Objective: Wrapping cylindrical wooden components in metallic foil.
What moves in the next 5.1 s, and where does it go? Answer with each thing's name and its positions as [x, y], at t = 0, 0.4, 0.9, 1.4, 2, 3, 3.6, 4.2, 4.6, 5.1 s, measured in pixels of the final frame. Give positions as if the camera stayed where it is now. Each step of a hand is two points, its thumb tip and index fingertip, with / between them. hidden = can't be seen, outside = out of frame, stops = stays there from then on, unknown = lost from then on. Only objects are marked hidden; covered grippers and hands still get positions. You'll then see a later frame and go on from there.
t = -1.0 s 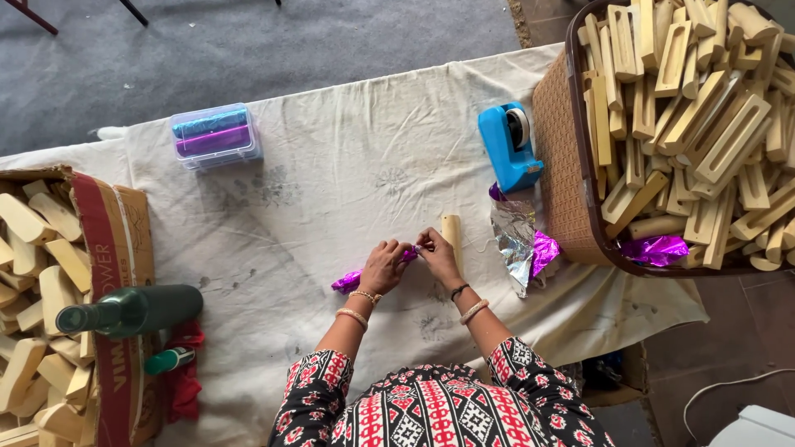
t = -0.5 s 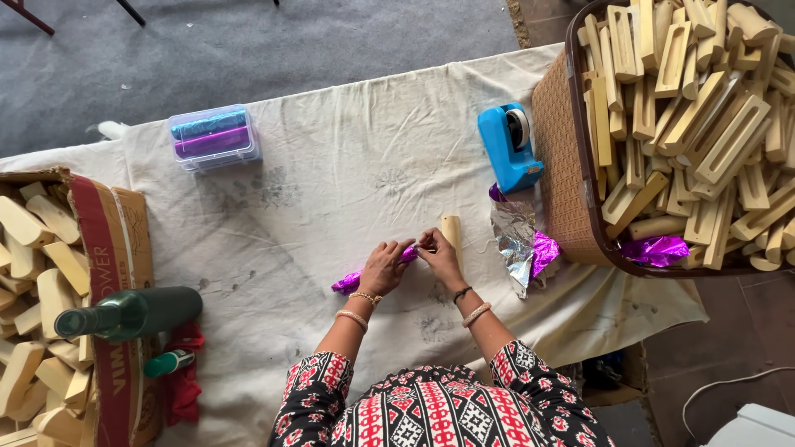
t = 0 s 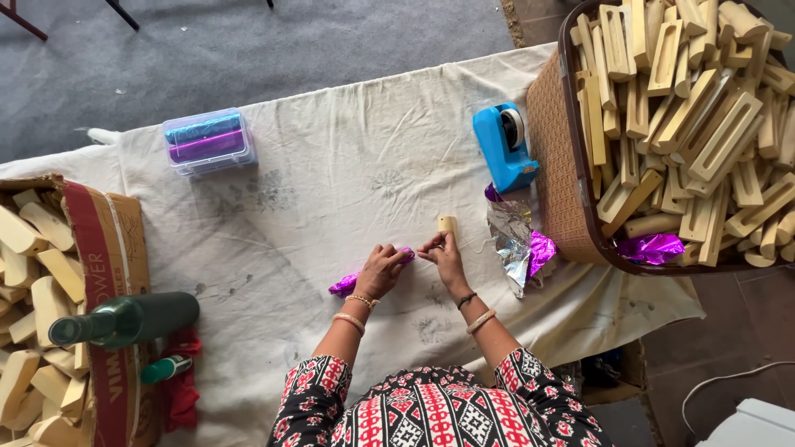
right hand: [431, 248]/[433, 238] [412, 253]/[419, 245] [414, 248]/[418, 236] [531, 161]/[533, 160] [527, 159]/[531, 163] [520, 177]/[523, 181] [518, 178]/[521, 183] stops

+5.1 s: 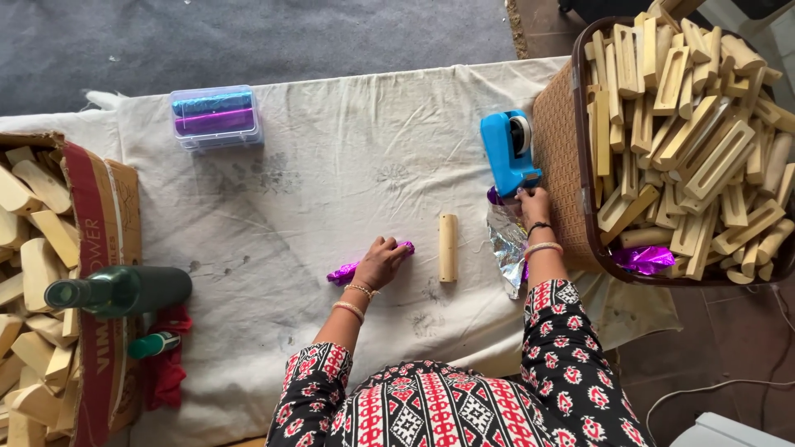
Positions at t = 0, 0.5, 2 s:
right hand: [518, 186]/[519, 191] [529, 189]/[530, 192] [405, 247]/[409, 246]

